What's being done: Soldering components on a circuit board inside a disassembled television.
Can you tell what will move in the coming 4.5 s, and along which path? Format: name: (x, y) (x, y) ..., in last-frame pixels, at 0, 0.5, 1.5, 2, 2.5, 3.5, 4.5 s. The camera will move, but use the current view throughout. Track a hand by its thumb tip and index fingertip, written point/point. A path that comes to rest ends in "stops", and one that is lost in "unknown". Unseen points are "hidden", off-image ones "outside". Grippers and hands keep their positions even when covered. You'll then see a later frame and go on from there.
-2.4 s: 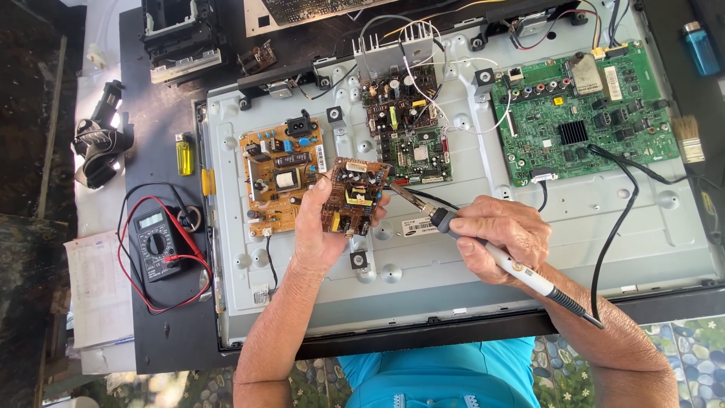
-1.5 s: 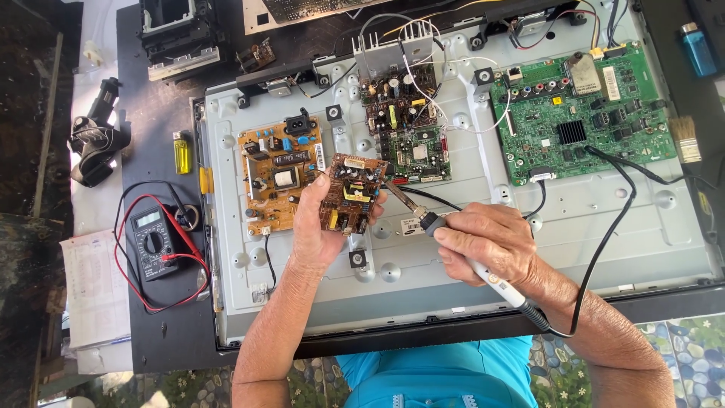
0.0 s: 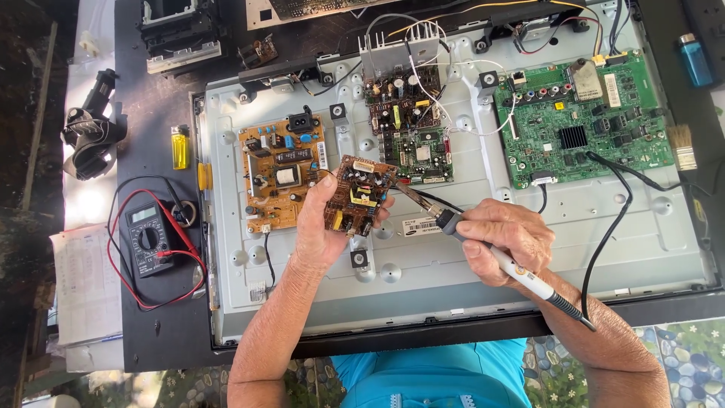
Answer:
white and grey soldering iron: (494, 252) (492, 252) (483, 252) (481, 258) (480, 257) (481, 254) (485, 249)
right hand: (470, 236)/(461, 227) (471, 239)/(461, 229) (461, 237)/(455, 228) (468, 251)/(462, 241) (463, 246)/(456, 236) (465, 244)/(459, 234) (470, 239)/(466, 230)

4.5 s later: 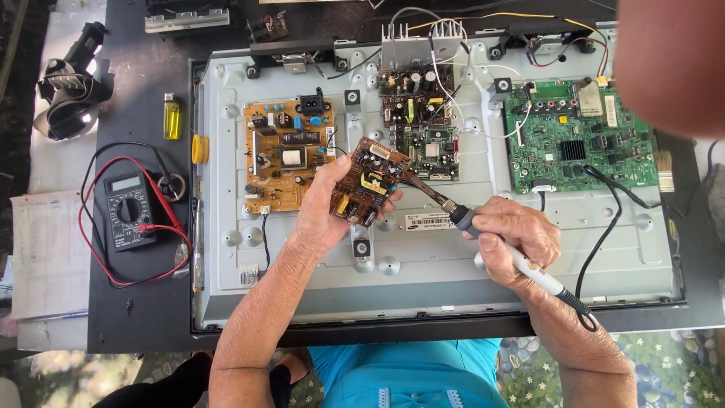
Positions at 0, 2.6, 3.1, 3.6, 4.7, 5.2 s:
small brown circuit board: (369, 182) hidden hidden (370, 182) (384, 190) (389, 194)
white and grey soldering iron: (498, 246) (498, 246) (498, 246) (499, 246) (513, 223) (478, 216)
right hand: (485, 235)/(479, 227) (485, 235)/(478, 226) (485, 235)/(478, 226) (484, 235)/(478, 227) (460, 186)/(462, 171) (440, 178)/(438, 172)

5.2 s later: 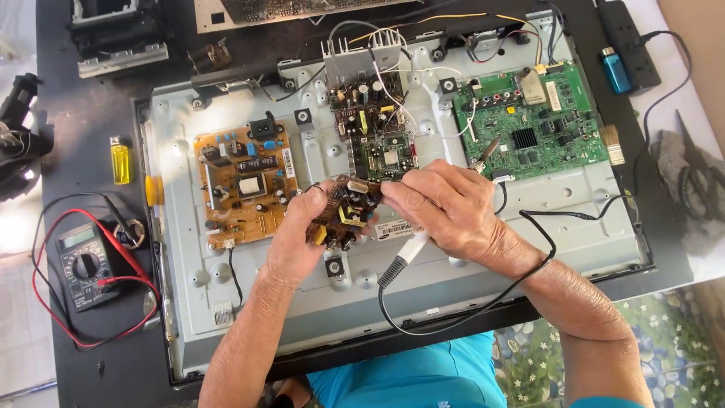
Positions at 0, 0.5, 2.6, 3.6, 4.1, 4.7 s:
white and grey soldering iron: (433, 223) (438, 214) (678, 245) (434, 187) (445, 149) (431, 176)
left hand: (326, 192)/(364, 194) (331, 195)/(366, 197) (335, 199)/(368, 199) (356, 203)/(368, 199) (333, 200)/(366, 199) (342, 200)/(370, 194)
right hand: (391, 191)/(388, 185) (395, 203)/(394, 200) outside (384, 187)/(388, 191) (398, 149)/(400, 164) (367, 182)/(373, 182)

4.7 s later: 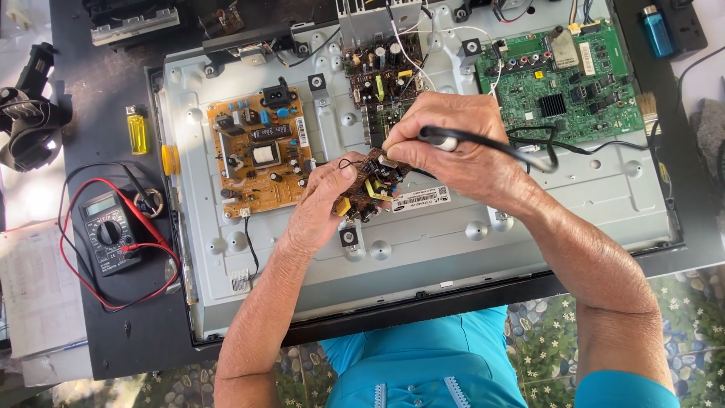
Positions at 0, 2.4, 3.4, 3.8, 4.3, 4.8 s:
small brown circuit board: (370, 186) (370, 177) (348, 156) stops
white and grey soldering iron: (450, 143) outside (664, 160) (548, 117) (535, 98) (585, 87)
left hand: (355, 170)/(384, 165) (347, 161)/(376, 154) (323, 145)/(357, 133) (317, 144)/(354, 133) (315, 143)/(352, 131) (323, 142)/(355, 131)
right hand: (382, 150)/(388, 149) outside (654, 114)/(662, 123) (539, 76)/(487, 86) (608, 17)/(514, 56) (588, 57)/(549, 72)

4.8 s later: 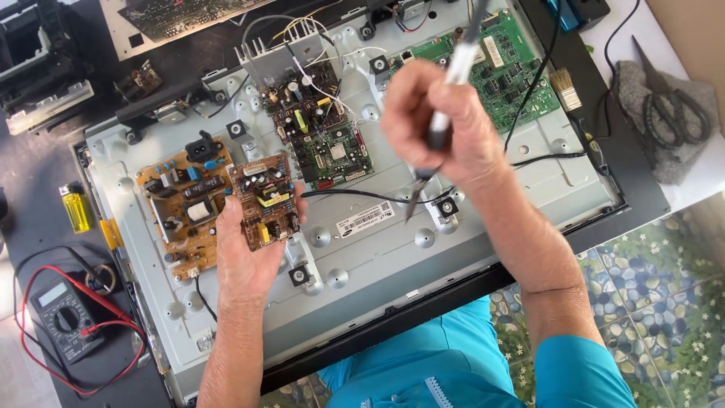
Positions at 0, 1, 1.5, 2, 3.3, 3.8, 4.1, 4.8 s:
small brown circuit board: (266, 201) (265, 206) (263, 205) (266, 205) (292, 225) (282, 217) (268, 206) (263, 205)
white and grey soldering iron: (443, 116) (312, 165) (433, 120) (588, 62) (326, 177) (354, 136) (374, 119) (351, 150)
left hand: (233, 201)/(274, 174) (228, 196)/(267, 176) (229, 206)/(270, 178) (232, 208)/(272, 178) (281, 219)/(294, 195) (258, 219)/(284, 196) (236, 205)/(278, 181) (228, 201)/(277, 182)
right hand: (435, 89)/(409, 106) (267, 176)/(256, 164) unknown

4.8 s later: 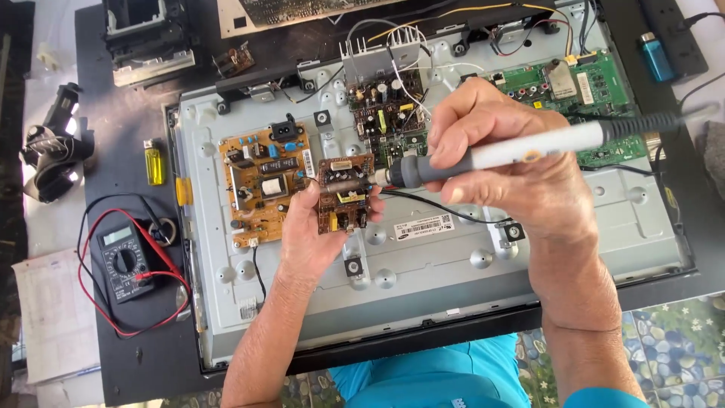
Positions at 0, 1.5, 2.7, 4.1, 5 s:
small brown circuit board: (344, 194) (328, 188) (333, 192) (343, 199) (338, 191)
white and grey soldering iron: (481, 156) (433, 159) (452, 167) (437, 197) (468, 231)
left hand: (317, 184)/(360, 175) (294, 176)/(343, 161) (300, 182)/(348, 169) (312, 186)/(353, 178) (303, 185)/(348, 173)
right hand: (442, 194)/(440, 158) (396, 177)/(400, 150) (402, 182)/(412, 156) (392, 213)/(397, 189) (424, 221)/(441, 210)

